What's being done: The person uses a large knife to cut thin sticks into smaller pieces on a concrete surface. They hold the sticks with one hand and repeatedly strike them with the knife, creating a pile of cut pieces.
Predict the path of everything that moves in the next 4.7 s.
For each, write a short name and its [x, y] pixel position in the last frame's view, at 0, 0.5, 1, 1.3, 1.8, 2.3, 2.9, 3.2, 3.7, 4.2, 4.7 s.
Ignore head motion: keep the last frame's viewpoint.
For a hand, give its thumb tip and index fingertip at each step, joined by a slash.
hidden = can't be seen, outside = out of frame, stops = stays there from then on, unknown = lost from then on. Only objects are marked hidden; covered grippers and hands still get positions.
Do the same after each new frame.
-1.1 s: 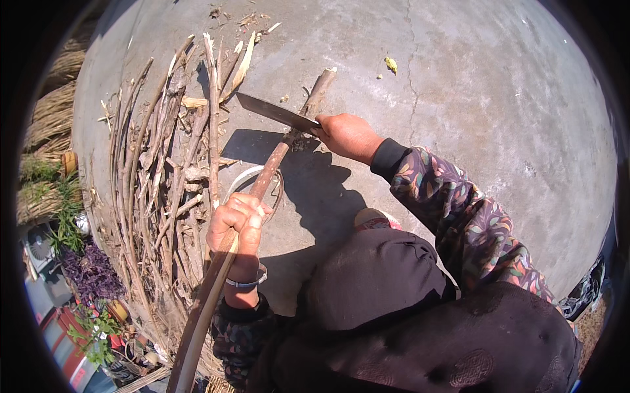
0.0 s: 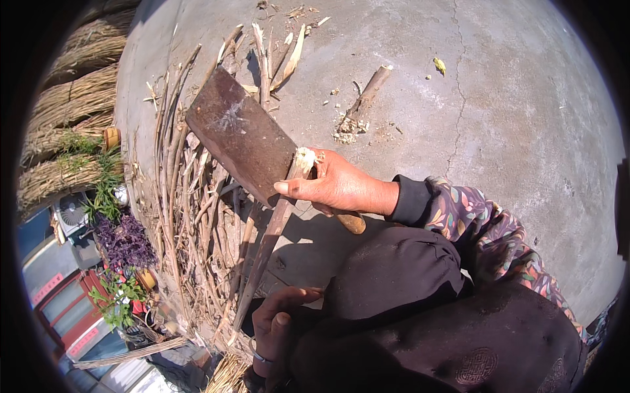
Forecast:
large rusty cleaver: [246, 140] [224, 158] [227, 102] [191, 268] [210, 303] [211, 290] [244, 296] [255, 270] [241, 280] [244, 290] [275, 256]
thick brown stick: [270, 236] [287, 205] [222, 221] [233, 263] [270, 357] hidden hidden hidden hidden hidden hidden
left hand: [268, 310]/[295, 289] [293, 230]/[271, 211] [241, 223]/[220, 212] [221, 222]/[218, 209] [278, 240]/[266, 227] [265, 240]/[265, 224] [251, 243]/[266, 244] [227, 276]/[249, 281] [225, 245]/[248, 240] [229, 223]/[253, 220] [243, 278]/[268, 276]
right hand: [280, 191]/[282, 183] [277, 220]/[274, 195] [287, 176]/[287, 153] [283, 195]/[229, 188] [281, 228]/[236, 232] [282, 217]/[236, 217] [303, 216]/[253, 220] [323, 198]/[275, 195] [314, 212]/[276, 216] [307, 219]/[263, 222] [340, 200]/[295, 192]

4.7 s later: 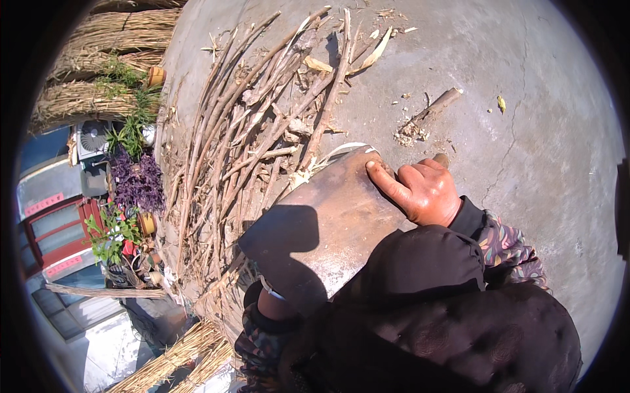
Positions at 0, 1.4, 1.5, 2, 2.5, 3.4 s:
large rusty cleaver: [325, 224] [411, 207] [413, 204] [421, 223] [420, 228] [422, 236]
thick brown stick: hidden [252, 315] [256, 321] [256, 335] [261, 354] [297, 392]
left hand: [280, 239]/[307, 244] [292, 245]/[286, 240] [297, 252]/[291, 243] [316, 284]/[309, 278] [352, 319]/[346, 307] [394, 343]/[392, 338]
right hand: [401, 190]/[368, 168] [421, 222]/[423, 214] [426, 222]/[428, 214] [438, 238]/[442, 229] [440, 246]/[446, 238] [444, 284]/[451, 272]

